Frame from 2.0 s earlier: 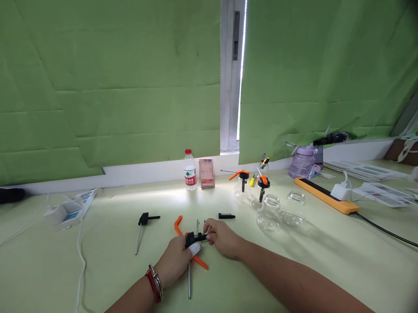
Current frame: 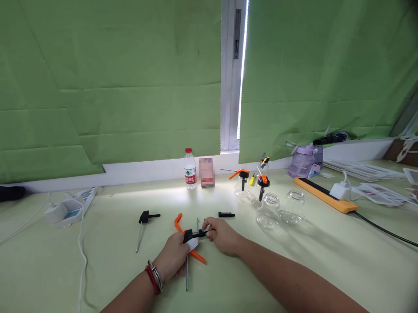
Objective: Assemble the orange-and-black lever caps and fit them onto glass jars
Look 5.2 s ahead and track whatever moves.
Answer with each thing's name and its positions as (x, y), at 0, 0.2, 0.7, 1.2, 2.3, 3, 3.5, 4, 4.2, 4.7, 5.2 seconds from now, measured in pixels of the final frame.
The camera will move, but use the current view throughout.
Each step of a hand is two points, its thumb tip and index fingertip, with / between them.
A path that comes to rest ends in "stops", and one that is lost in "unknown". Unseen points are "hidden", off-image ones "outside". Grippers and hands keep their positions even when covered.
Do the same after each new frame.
black pump tube: (202, 233) (202, 232) (203, 232) (203, 232) (224, 221) (228, 217) (233, 214) (234, 213) (232, 212) (227, 221) (223, 219)
right hand: (209, 235)/(203, 231) (209, 235)/(203, 231) (210, 235)/(201, 231) (210, 233)/(202, 229) (228, 223)/(225, 222) (229, 212)/(229, 216) (233, 208)/(236, 215) (236, 206)/(237, 214) (233, 209)/(234, 215) (228, 226)/(227, 221) (218, 223)/(214, 207)

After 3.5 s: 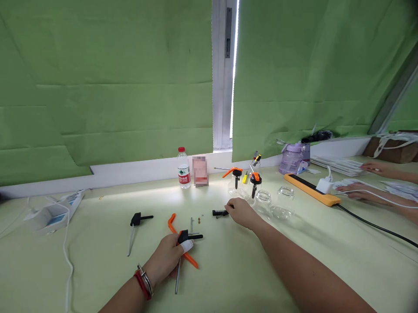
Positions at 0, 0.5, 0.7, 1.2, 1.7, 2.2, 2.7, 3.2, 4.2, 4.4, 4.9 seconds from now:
black pump tube: (226, 212) (227, 211) (226, 210) (220, 220) (216, 218) (220, 218) (223, 218) stops
right hand: (226, 206)/(229, 213) (230, 204)/(230, 211) (227, 207)/(227, 213) (222, 224)/(221, 219) (211, 221)/(208, 206) (216, 219)/(210, 208) (210, 228)/(203, 224) (200, 231)/(192, 224) (195, 235)/(185, 226) (196, 234)/(186, 226) (202, 233)/(192, 224)

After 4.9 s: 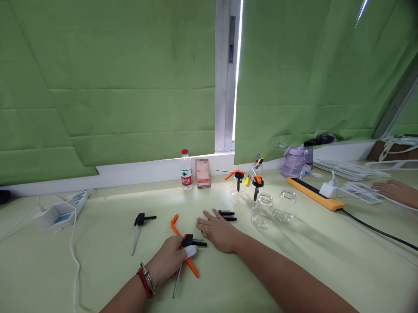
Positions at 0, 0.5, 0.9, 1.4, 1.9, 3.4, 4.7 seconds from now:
black cap with metal spout: (188, 241) (191, 242) (198, 261) (199, 272) (201, 289) (215, 215) (209, 216)
orange lever: (192, 267) (189, 270) (184, 290) (181, 300) (183, 305) (168, 230) (169, 223)
small metal rod: hidden hidden (195, 245) (201, 258) hidden (193, 229) (193, 229)
left hand: (196, 245)/(188, 253) (196, 253)/(195, 251) (195, 280)/(196, 270) (192, 292)/(194, 282) outside/(202, 301) (170, 226)/(169, 228) (168, 232)/(168, 232)
right hand: (204, 234)/(195, 225) (208, 246)/(211, 256) (201, 249)/(200, 252) (195, 254)/(200, 256) (202, 232)/(199, 236) (215, 208)/(216, 214) (209, 213)/(211, 216)

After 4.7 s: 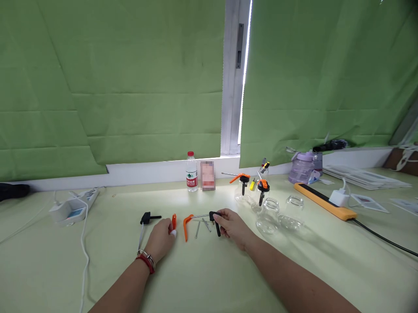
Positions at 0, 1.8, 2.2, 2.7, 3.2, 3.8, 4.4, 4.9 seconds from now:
black cap with metal spout: (214, 217) (122, 212) (125, 221) (130, 220) stops
small metal spring: (207, 225) (207, 225) (207, 225) (207, 225) (207, 225) (206, 223) (200, 227) (199, 223)
orange-and-black lever cap with spout: (263, 186) (263, 186) (262, 182) (270, 168) (222, 242) (170, 223) (165, 228) (173, 230)
clear glass jar: (260, 204) (260, 204) (260, 202) (263, 184) (218, 270) (179, 263) (176, 255) (184, 259)
left hand: (173, 231)/(173, 231) (132, 211)/(116, 206) (131, 220)/(122, 216) (134, 219)/(125, 216) (213, 265)/(208, 225) (179, 224)/(177, 217) (173, 223)/(171, 223) (180, 222)/(177, 230)
right hand: (214, 214)/(215, 217) (232, 198)/(232, 191) (259, 190)/(257, 182) (267, 173)/(268, 165) (214, 255)/(212, 234) (217, 234)/(212, 239) (207, 248)/(197, 243) (204, 248)/(194, 238)

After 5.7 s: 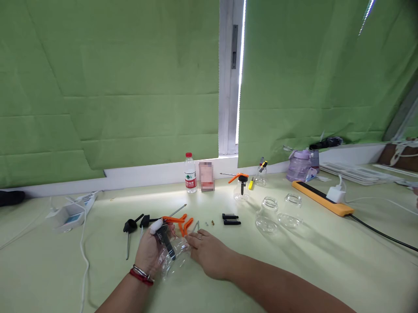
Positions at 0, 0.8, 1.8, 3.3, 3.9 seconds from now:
orange-and-black lever cap with spout: (161, 229) (191, 248) (188, 241) (186, 242) (183, 239)
clear glass jar: (174, 256) (192, 288) (187, 281) stops
left hand: (166, 222)/(169, 223) (198, 239)/(198, 244) (194, 235)/(193, 240) (194, 233)/(190, 240) (190, 231)/(188, 235)
right hand: (195, 258)/(186, 251) (220, 226)/(228, 246) (213, 230)/(216, 232) (219, 229)/(217, 228) (219, 229)/(215, 229)

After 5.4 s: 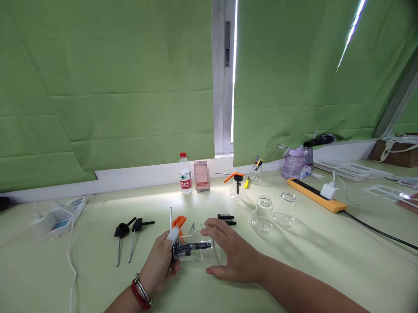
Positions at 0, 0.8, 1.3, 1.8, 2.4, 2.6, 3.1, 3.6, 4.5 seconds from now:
orange-and-black lever cap with spout: (176, 249) (179, 250) (176, 251) (184, 267) (173, 252) (170, 249) (173, 249) (175, 253) (186, 246)
clear glass jar: (208, 249) (207, 250) (202, 249) (214, 263) (208, 252) (228, 241) (284, 242) (270, 223) (269, 225)
clear glass jar: (263, 216) (263, 216) (263, 216) (263, 216) (263, 216) (263, 216) (263, 216) (252, 208) (251, 210)
left hand: (181, 229)/(183, 243) (183, 234)/(183, 243) (182, 230)/(184, 246) (190, 236)/(198, 262) (179, 229)/(181, 249) (174, 228)/(175, 246) (178, 233)/(176, 247) (180, 231)/(179, 248) (195, 255)/(193, 245)
right hand: (212, 273)/(201, 233) (211, 249)/(206, 223) (209, 251)/(198, 252) (227, 284)/(217, 294) (222, 261)/(209, 265) (245, 248)/(232, 235) (280, 257)/(286, 236) (269, 234)/(277, 211) (212, 238)/(215, 251)

